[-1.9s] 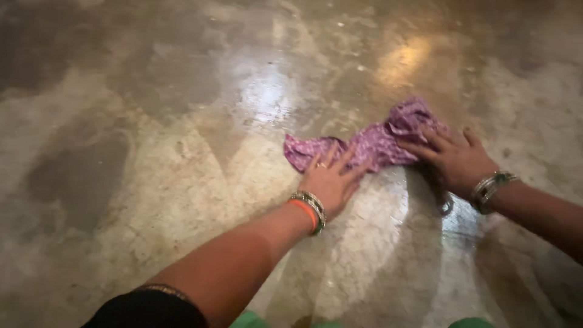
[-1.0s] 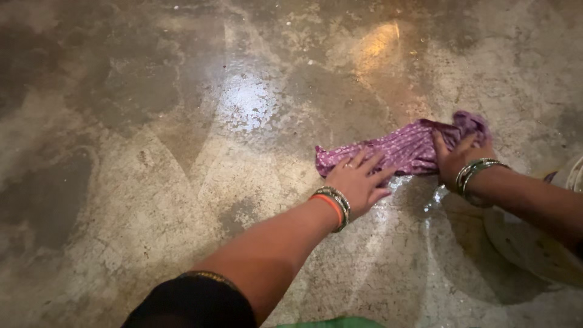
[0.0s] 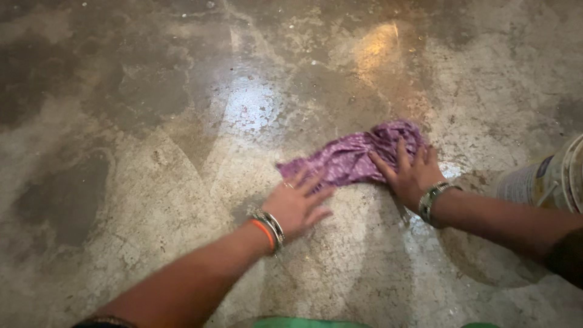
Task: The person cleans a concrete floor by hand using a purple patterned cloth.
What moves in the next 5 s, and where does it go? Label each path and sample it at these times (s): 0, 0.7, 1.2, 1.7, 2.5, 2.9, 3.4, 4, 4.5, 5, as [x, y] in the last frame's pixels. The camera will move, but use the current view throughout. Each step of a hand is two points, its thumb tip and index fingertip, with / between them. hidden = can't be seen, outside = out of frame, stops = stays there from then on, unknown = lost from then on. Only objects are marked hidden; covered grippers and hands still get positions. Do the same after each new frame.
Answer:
purple patterned cloth: [357, 156] [350, 141] [333, 188] [334, 176] [347, 203] [380, 200] [344, 182] [288, 117] [181, 136] [174, 140]
left hand: [331, 214]/[337, 184] [313, 173]/[316, 157] [313, 225]/[319, 207] [337, 229]/[332, 205] [307, 243]/[315, 223] [360, 291]/[371, 260] [307, 238]/[324, 225] [255, 167]/[261, 149] [152, 175]/[157, 164] [146, 175]/[142, 160]
right hand: [395, 182]/[368, 150] [396, 165]/[362, 138] [393, 225]/[354, 212] [382, 218]/[363, 196] [392, 241]/[367, 220] [414, 224]/[381, 191] [380, 206]/[338, 181] [310, 123]/[294, 100] [215, 168]/[191, 145] [212, 151]/[192, 130]

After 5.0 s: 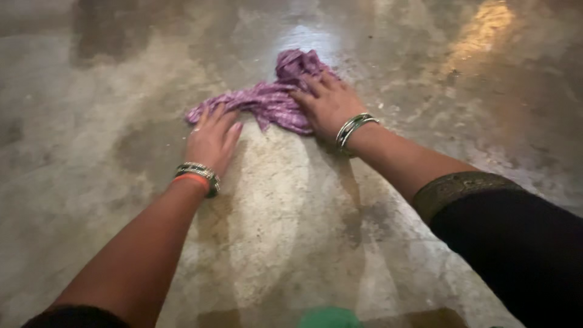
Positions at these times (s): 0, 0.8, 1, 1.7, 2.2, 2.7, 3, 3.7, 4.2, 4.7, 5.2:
purple patterned cloth: [273, 98] [534, 147] [529, 182] [450, 177] [443, 176] [448, 181] outside [578, 314] [477, 227] [566, 320] [488, 253]
left hand: [240, 128]/[237, 113] [488, 177]/[484, 152] [455, 220]/[469, 191] [429, 167]/[415, 154] [427, 152]/[415, 133] [416, 176]/[407, 152] [526, 297]/[532, 268] [472, 266]/[484, 244] [422, 203]/[414, 170] outside/[510, 305] [485, 243]/[478, 206]
right hand: [308, 117]/[293, 91] [563, 189]/[570, 157] [541, 227]/[556, 192] [464, 222]/[465, 190] [448, 229]/[447, 196] [463, 228]/[465, 201] [572, 319]/outside outside [473, 275]/[479, 245] outside/[578, 324] [452, 296]/[494, 275]

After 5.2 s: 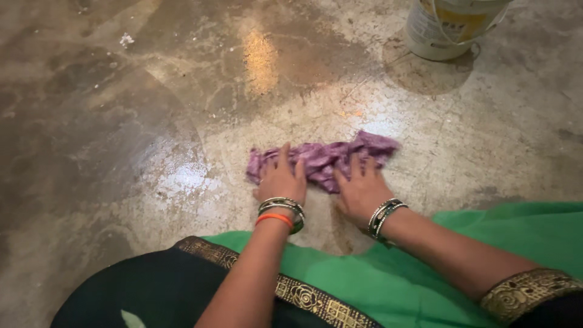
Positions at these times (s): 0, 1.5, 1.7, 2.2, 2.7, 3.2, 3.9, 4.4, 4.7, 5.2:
purple patterned cloth: [323, 160] [365, 122] [392, 129] [326, 189] [380, 194] [331, 196] [325, 157] [335, 139] [333, 137] [344, 138]
left hand: [305, 162]/[287, 146] [350, 176]/[344, 142] [360, 188]/[358, 154] [299, 213]/[273, 191] [365, 238]/[359, 216] [314, 214]/[304, 211] [317, 174]/[297, 152] [339, 182]/[331, 153] [332, 180]/[314, 149] [346, 185]/[323, 150]
right hand: [345, 199]/[347, 163] [358, 137]/[372, 114] [383, 139]/[409, 121] [352, 200]/[350, 185] [397, 185]/[402, 178] [353, 192]/[353, 178] [341, 175]/[332, 160] [361, 161]/[346, 143] [364, 146]/[361, 132] [365, 152]/[354, 132]

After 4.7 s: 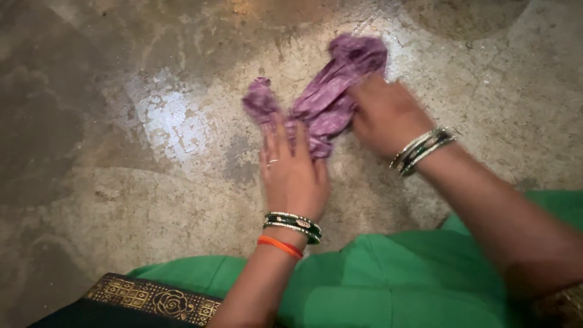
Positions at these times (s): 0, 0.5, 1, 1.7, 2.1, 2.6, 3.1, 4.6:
purple patterned cloth: [321, 102] [334, 103] [386, 97] [355, 81] [451, 91] outside outside [381, 32]
left hand: [319, 159]/[297, 119] [338, 164]/[308, 120] [371, 186]/[367, 143] [371, 170]/[359, 128] [459, 167]/[458, 136] [569, 176]/outside outside [386, 86]/[376, 66]
right hand: [360, 113]/[356, 94] [360, 120]/[347, 94] [397, 77]/[418, 60] [358, 89]/[368, 75] [465, 102]/[468, 70] outside outside [391, 85]/[376, 47]

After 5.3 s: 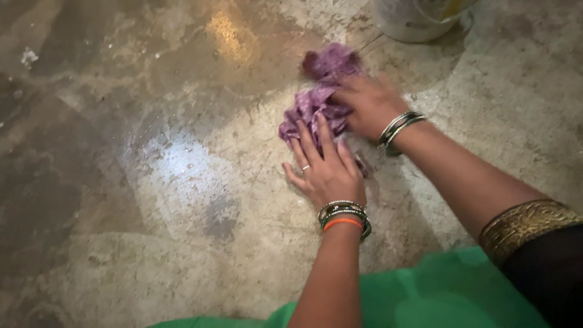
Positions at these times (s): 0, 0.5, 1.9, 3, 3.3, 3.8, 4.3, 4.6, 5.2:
purple patterned cloth: [321, 98] [313, 98] [465, 115] outside outside outside outside outside outside
left hand: [340, 142]/[317, 114] [341, 142]/[321, 114] [398, 156]/[408, 135] outside outside outside outside outside outside
right hand: [348, 119]/[332, 100] [336, 138]/[319, 113] [488, 147]/[494, 111] outside outside [569, 224]/outside outside outside outside

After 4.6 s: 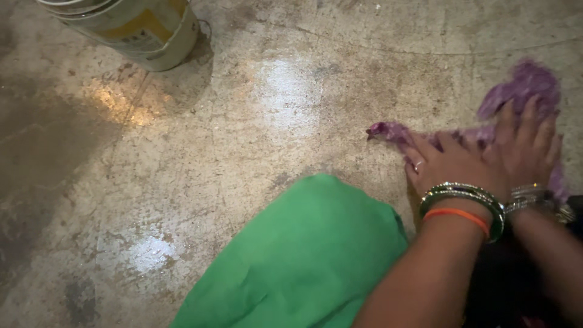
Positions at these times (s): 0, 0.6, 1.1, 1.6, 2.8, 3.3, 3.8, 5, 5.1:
purple patterned cloth: [492, 123] [358, 92] [340, 93] [371, 77] [427, 135] [403, 116] [380, 103] [447, 107] [441, 100]
left hand: [494, 146]/[431, 133] [378, 107]/[328, 135] [381, 110]/[335, 130] [398, 107]/[372, 113] [437, 135]/[385, 153] [433, 117]/[372, 115] [388, 120]/[332, 130] [421, 129]/[379, 138] [423, 126]/[372, 131]
right hand: [466, 140]/[505, 101] [352, 160]/[340, 119] [349, 144]/[331, 109] [354, 88]/[355, 46] [436, 153]/[406, 135] [359, 160]/[372, 107] [353, 137]/[378, 72] [413, 131]/[457, 76] [403, 119]/[449, 69]

